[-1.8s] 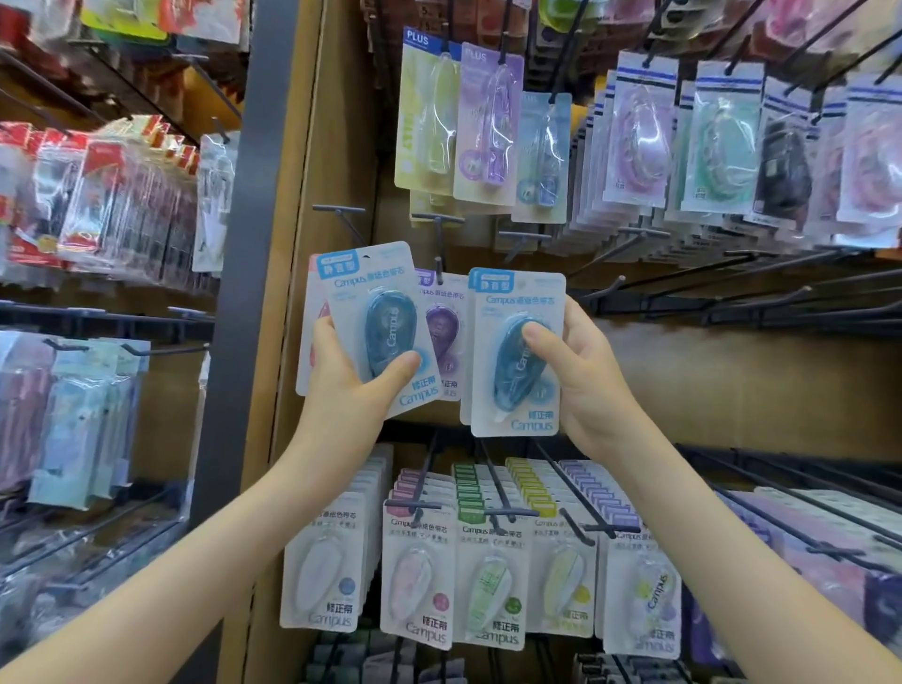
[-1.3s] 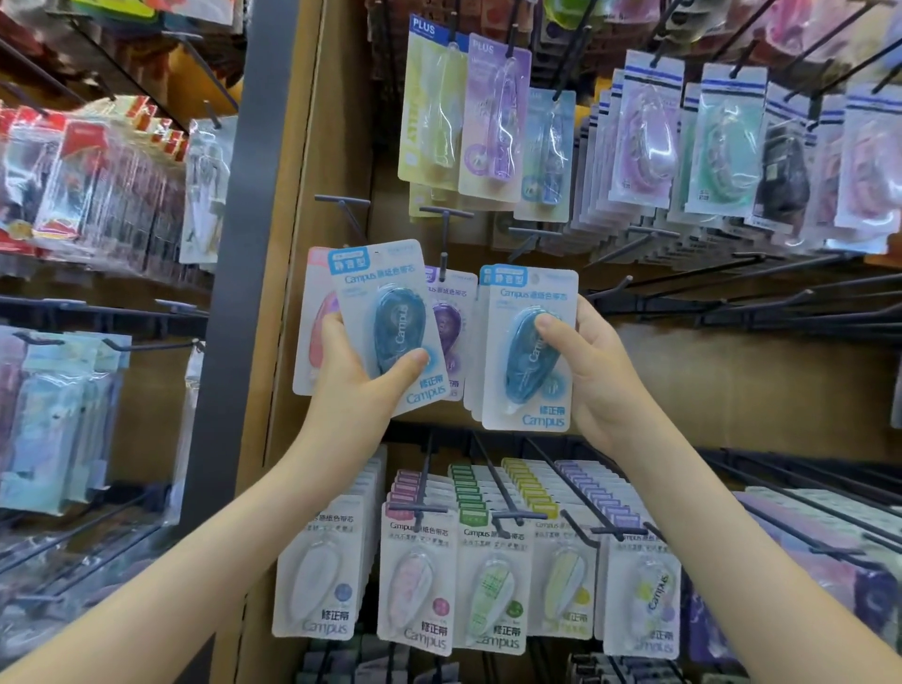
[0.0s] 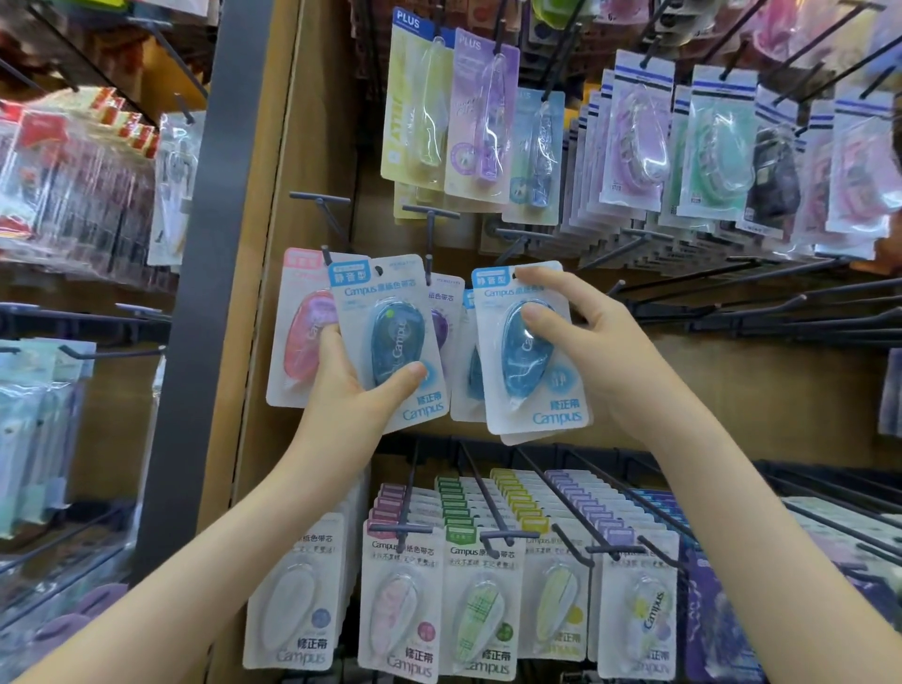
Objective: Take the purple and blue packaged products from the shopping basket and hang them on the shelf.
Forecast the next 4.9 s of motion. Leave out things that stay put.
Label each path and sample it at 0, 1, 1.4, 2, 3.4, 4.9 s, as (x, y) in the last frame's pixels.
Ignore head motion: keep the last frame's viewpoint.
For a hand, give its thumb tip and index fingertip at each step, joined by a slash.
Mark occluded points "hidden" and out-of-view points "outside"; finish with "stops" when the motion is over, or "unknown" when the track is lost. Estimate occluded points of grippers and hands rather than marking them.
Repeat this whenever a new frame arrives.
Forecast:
blue correction tape pack: (390, 341) (398, 344) (390, 337) (390, 327) (510, 343) (488, 357)
blue correction tape pack: (528, 348) (541, 368) (538, 366) (523, 351) hidden hidden
blue correction tape pack: (536, 369) (473, 355) (473, 355) (473, 355) hidden hidden
left hand: (421, 360)/(383, 311) (427, 367)/(391, 311) (417, 359)/(381, 305) (415, 349)/(377, 295) (513, 374)/(501, 316) (420, 360)/(443, 288)
right hand: (528, 302)/(519, 264) (550, 346)/(575, 300) (552, 338)/(584, 284) (529, 306)/(518, 260) (488, 345)/(508, 269) (464, 356)/(483, 296)

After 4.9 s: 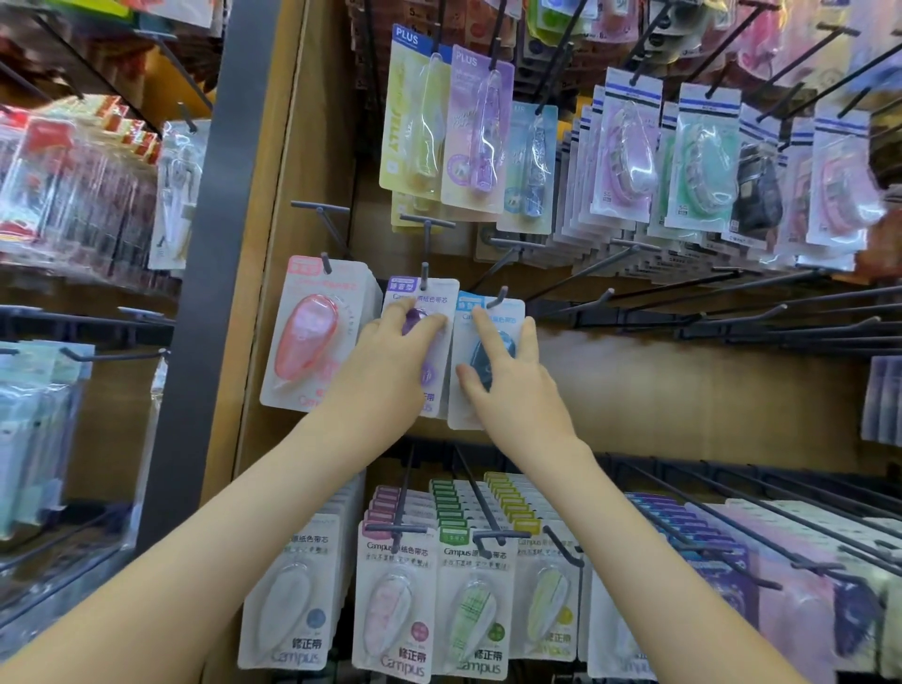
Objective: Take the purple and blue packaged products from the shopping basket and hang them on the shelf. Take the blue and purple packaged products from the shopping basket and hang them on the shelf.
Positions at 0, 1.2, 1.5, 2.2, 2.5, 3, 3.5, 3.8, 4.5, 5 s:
left hand: (416, 364)/(438, 295) outside/(138, 680) outside unknown
right hand: (459, 361)/(478, 303) (163, 655)/(172, 566) outside unknown

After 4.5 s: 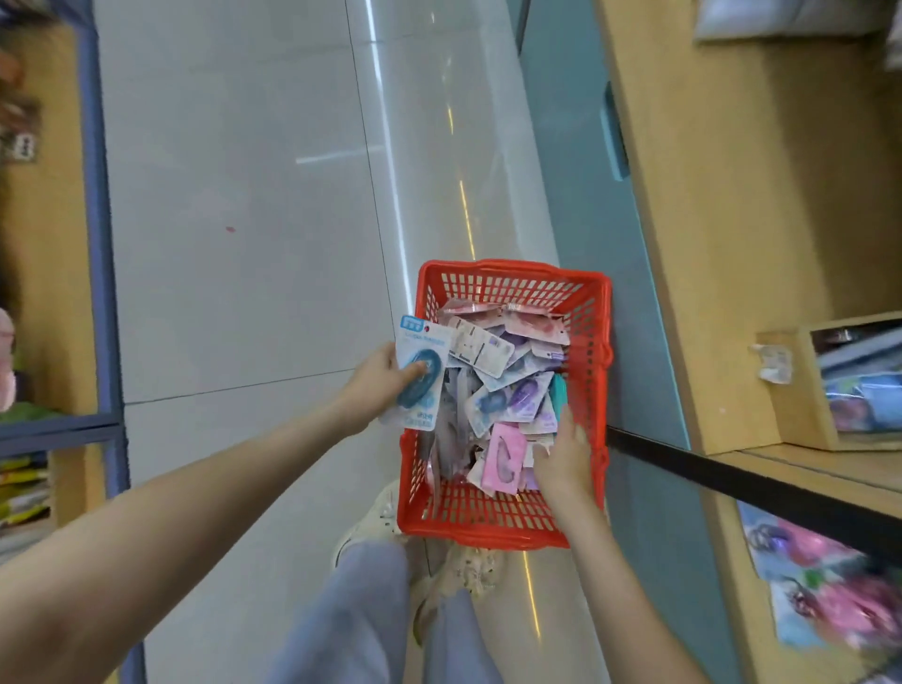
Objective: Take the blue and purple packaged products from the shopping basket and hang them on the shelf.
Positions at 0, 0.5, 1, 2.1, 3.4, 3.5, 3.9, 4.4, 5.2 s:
blue correction tape pack: (420, 374) (407, 351) (454, 332) hidden hidden hidden hidden hidden hidden
purple correction tape pack: (481, 348) (461, 337) (528, 318) hidden hidden hidden hidden hidden hidden
left hand: (430, 361)/(419, 351) (405, 344)/(405, 333) (453, 315)/(452, 301) unknown
right hand: (540, 446)/(565, 405) (471, 365)/(491, 323) (515, 341)/(520, 308) unknown

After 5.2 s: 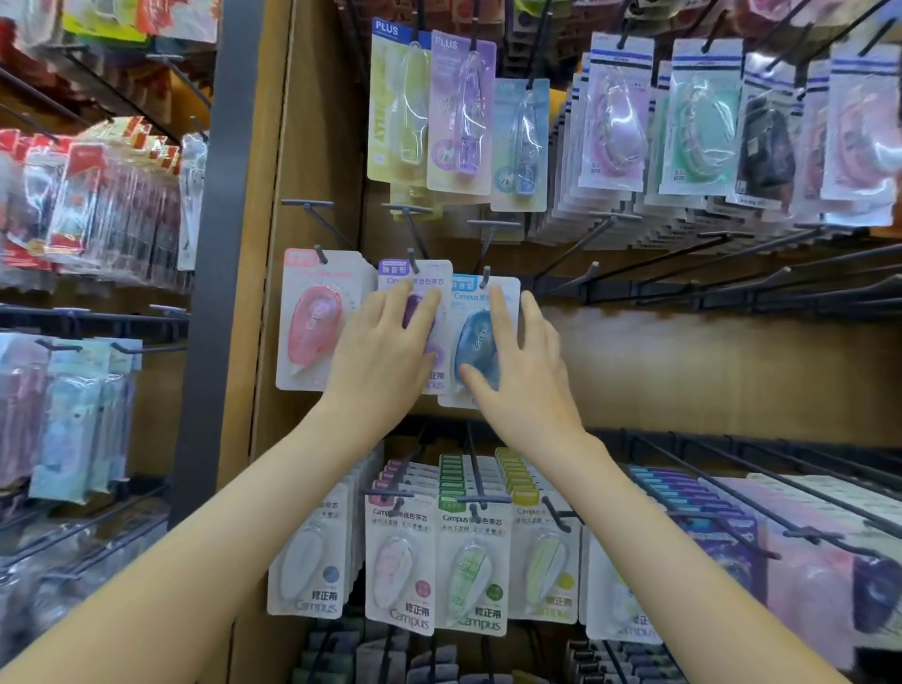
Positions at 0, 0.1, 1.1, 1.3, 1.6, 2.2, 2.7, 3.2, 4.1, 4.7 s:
right hand: (462, 360)/(495, 279) (450, 380)/(475, 294) outside outside unknown

